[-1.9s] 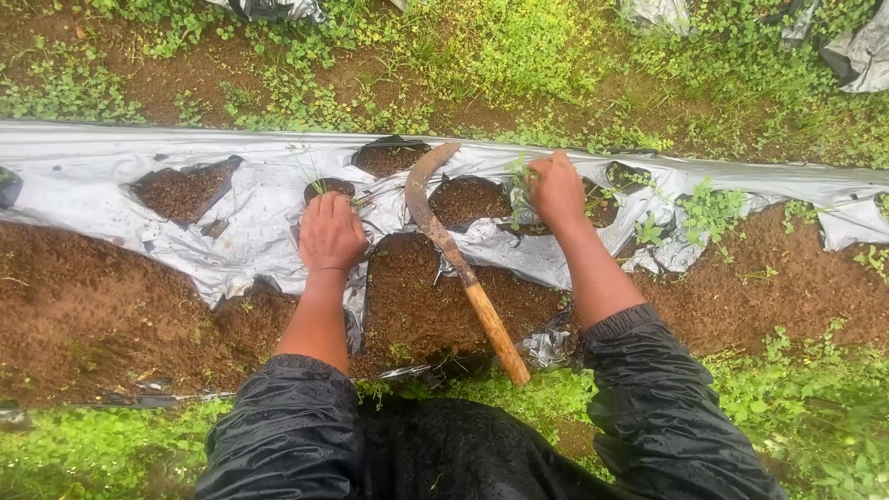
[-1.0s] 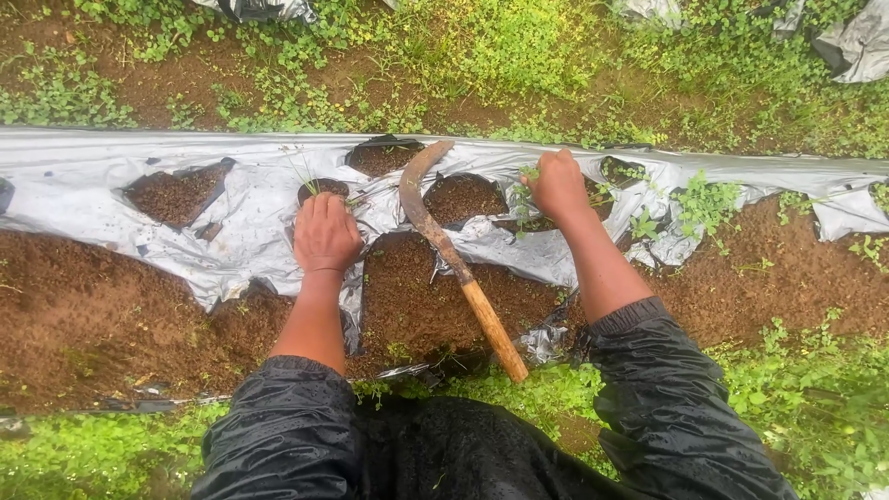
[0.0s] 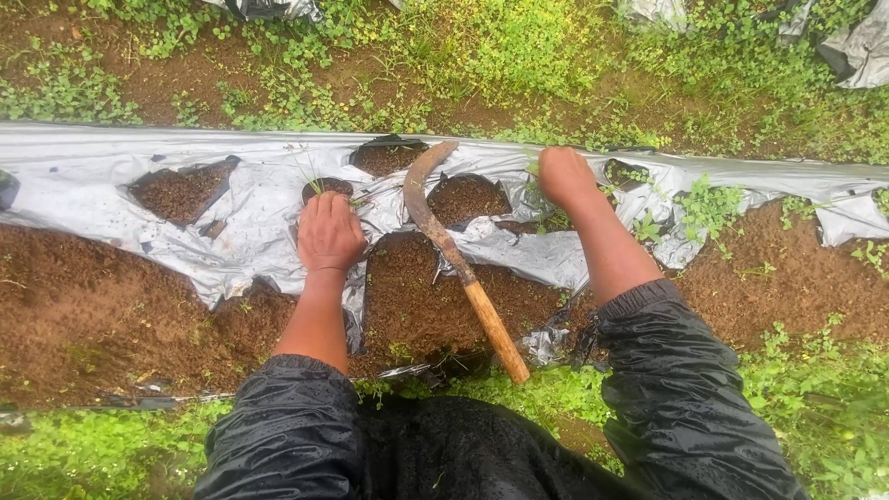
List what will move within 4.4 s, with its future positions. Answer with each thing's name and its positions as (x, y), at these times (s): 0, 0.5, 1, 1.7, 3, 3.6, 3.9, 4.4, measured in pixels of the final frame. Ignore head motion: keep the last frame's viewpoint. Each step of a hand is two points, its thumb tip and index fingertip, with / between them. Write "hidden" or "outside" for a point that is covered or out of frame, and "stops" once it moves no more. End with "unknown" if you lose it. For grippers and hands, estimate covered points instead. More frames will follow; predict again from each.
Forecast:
thin grass blades bunch: (317, 186) (318, 188) (316, 186) (316, 187) (315, 185) (316, 184) (334, 196) (519, 346)
small leafy weed bunch: (535, 168) (529, 158) (530, 157) (562, 167) (603, 226) (549, 317) (562, 366) (574, 370)
left hand: (348, 212)/(343, 211) (349, 212)/(344, 211) (348, 212)/(344, 211) (346, 212)/(342, 211) (345, 209)/(339, 207) (343, 208)/(337, 204) (346, 214)/(347, 210) (542, 371)/(540, 365)
right hand: (546, 180)/(549, 182) (533, 175)/(542, 175) (533, 176)/(533, 168) (548, 173)/(553, 166) (599, 234)/(591, 218) (537, 316)/(528, 303) (548, 372)/(540, 353) (560, 360)/(552, 351)

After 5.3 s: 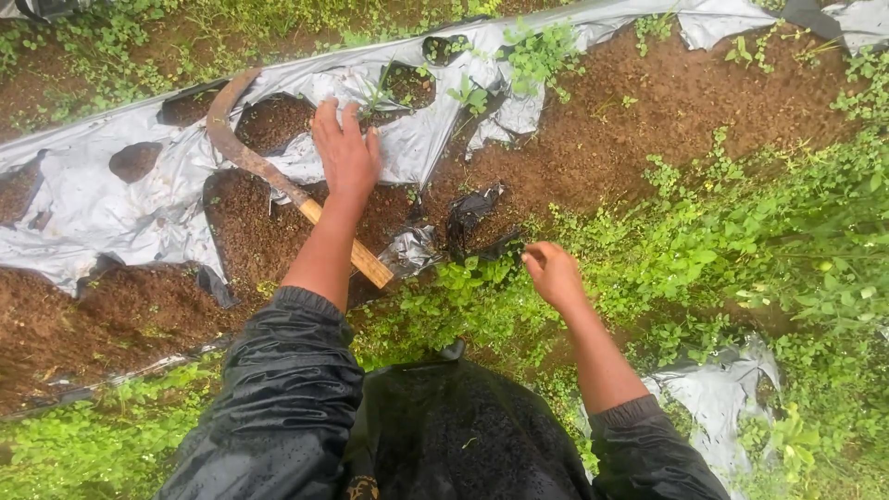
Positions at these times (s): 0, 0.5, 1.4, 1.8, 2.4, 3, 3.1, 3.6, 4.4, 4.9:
grass tuft with roots: (378, 100) (378, 100) (378, 100) (377, 112) (399, 113) (484, 99) (531, 124) hidden hidden hidden
broad-leaved weed sprig: (469, 96) (469, 96) (469, 96) (469, 96) (469, 96) (469, 96) (469, 96) (469, 96) (478, 94) (493, 97)
right hand: (524, 261)/(523, 252) (460, 152)/(469, 141) (422, 130)/(423, 128) (377, 130)/(384, 119) (384, 119)/(387, 124) (474, 110)/(474, 110) (515, 140)/(513, 138) (586, 264)/(586, 256) (471, 110)/(474, 109) (489, 118)/(498, 108)

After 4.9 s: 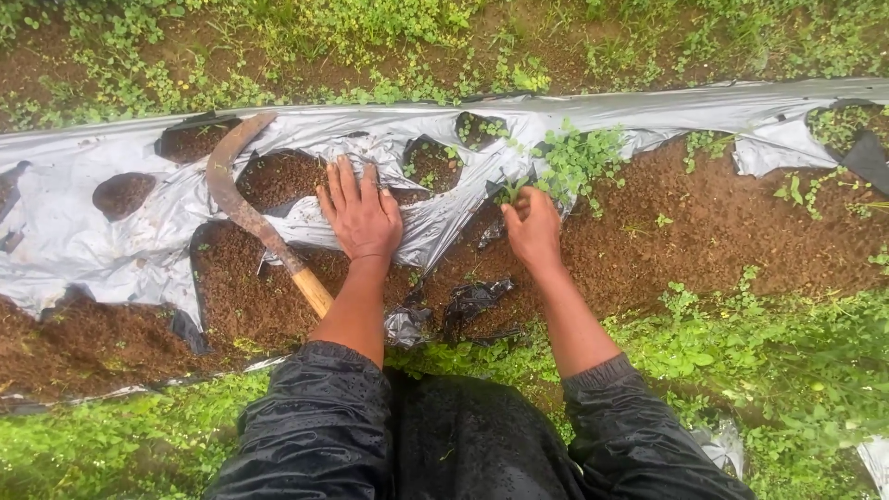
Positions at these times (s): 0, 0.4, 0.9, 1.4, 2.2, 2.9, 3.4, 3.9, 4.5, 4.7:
broad-leaved weed sprig: (511, 192) (504, 187) (481, 204) (480, 175) (439, 148) (442, 135) (431, 146) (419, 139) (413, 149) (414, 149)
right hand: (503, 207)/(514, 196) (501, 206)/(507, 205) (476, 225)/(483, 221) (479, 192)/(480, 192) (448, 156)/(446, 165) (460, 147)/(465, 155) (449, 155)/(452, 161) (429, 151)/(437, 154) (419, 165)/(427, 159) (421, 165)/(428, 164)

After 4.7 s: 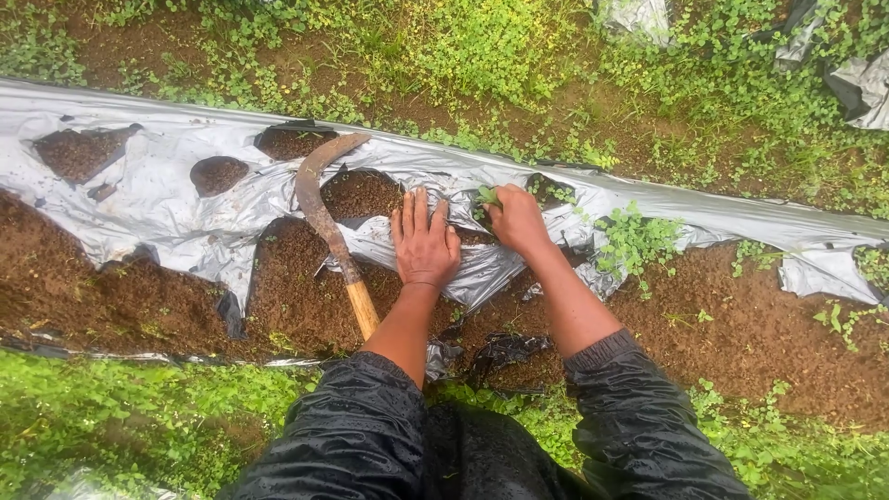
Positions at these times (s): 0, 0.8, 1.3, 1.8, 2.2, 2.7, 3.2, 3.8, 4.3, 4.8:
broad-leaved weed sprig: (486, 197) (511, 202) (486, 223) (564, 231) (603, 360) hidden hidden hidden hidden hidden
right hand: (486, 212)/(492, 213) (506, 220)/(502, 215) (492, 237)/(489, 232) (545, 237)/(541, 228) (580, 365)/(580, 351) outside/(550, 494) (551, 306)/(551, 298) (520, 209)/(521, 216) (557, 202)/(563, 191) (561, 194)/(556, 198)

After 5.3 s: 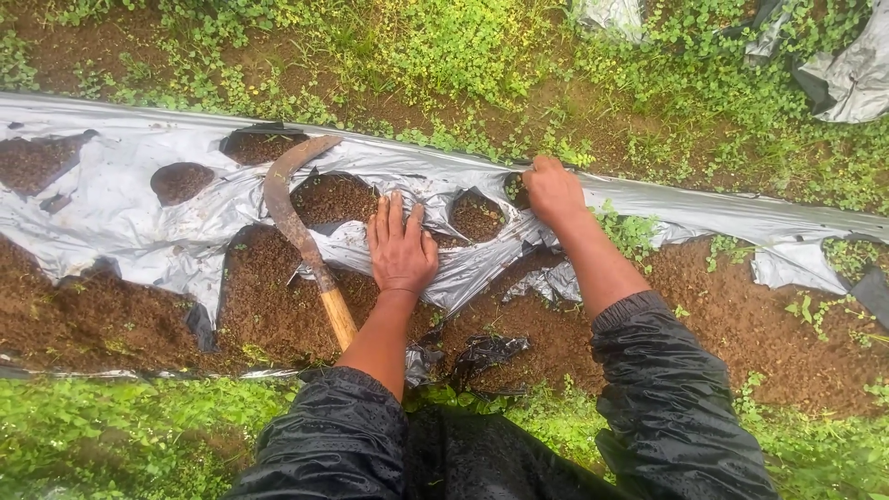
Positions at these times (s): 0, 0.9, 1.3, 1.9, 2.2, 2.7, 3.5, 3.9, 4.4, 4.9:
tiny weed seedlings clump: (517, 186) (511, 188) (522, 179) (551, 186) (527, 178) (529, 176) (521, 192) (526, 186) (581, 176) (623, 430)
right hand: (531, 183)/(533, 189) (518, 188)/(517, 193) (529, 183)/(532, 184) (559, 182)/(552, 180) (533, 167)/(525, 166) (529, 193)/(530, 185) (540, 185)/(542, 191) (546, 191)/(541, 191) (593, 189)/(580, 181) (618, 436)/(621, 428)

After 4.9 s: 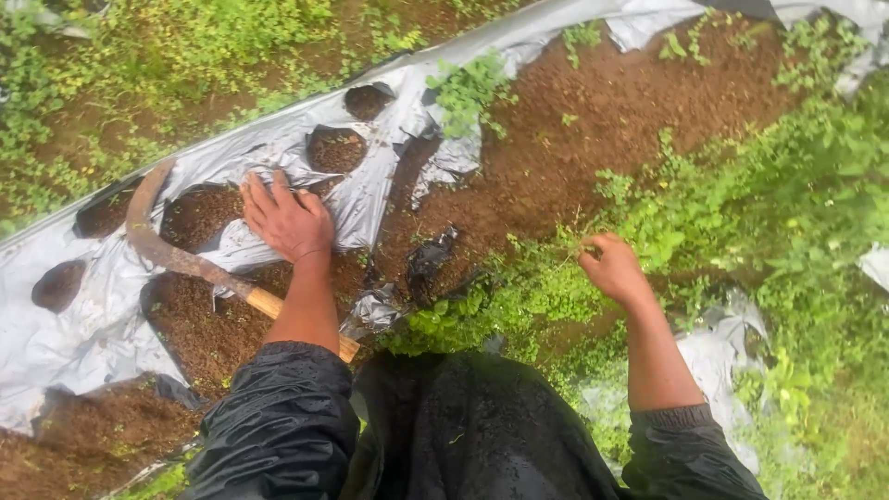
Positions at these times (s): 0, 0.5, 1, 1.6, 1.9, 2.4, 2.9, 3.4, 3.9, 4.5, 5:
left hand: (304, 192)/(278, 172) (308, 183)/(276, 169) (334, 188)/(320, 170) stops
right hand: (578, 257)/(580, 248) (567, 339)/(574, 326) (520, 280)/(519, 272) (498, 257)/(497, 259) (509, 258)/(511, 257) (542, 174)/(544, 169) (462, 189)/(465, 173) (481, 176)/(486, 172) (471, 176)/(477, 177) (428, 136)/(445, 88) (460, 92)/(458, 92)

